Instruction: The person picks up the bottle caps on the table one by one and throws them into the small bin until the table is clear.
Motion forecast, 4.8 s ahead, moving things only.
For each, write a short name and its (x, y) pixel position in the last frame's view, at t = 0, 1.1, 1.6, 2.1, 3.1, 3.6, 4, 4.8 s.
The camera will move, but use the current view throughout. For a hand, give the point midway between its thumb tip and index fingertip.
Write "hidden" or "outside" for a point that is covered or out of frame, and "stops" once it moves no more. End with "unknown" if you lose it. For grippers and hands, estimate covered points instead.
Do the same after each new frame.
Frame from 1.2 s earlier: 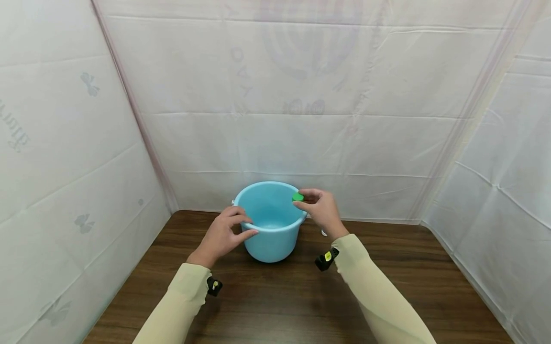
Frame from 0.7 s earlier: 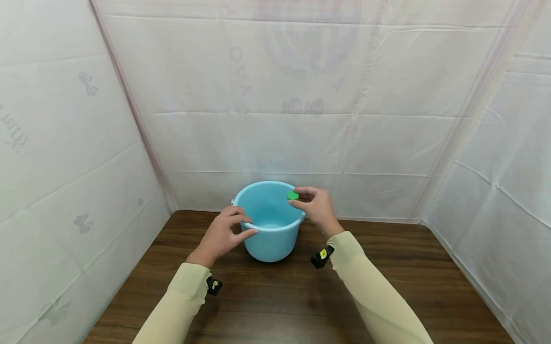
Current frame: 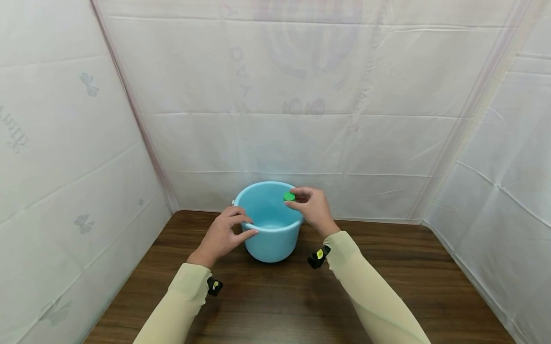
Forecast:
right hand: (280, 198) (296, 195) (305, 198) (311, 204) (319, 222) (320, 227) stops

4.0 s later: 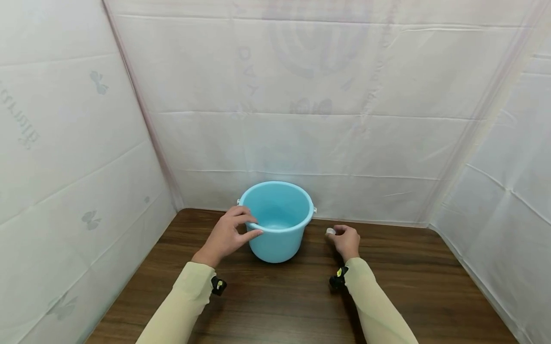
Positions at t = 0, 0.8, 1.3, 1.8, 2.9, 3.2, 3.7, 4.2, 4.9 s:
white bottle cap: (331, 231) (329, 232) (329, 232) (330, 231) (332, 227) (333, 225) (333, 224) (332, 222) (326, 213)
right hand: (325, 232) (324, 232) (323, 232) (323, 232) (325, 228) (326, 225) (326, 225) (324, 222) (318, 215)

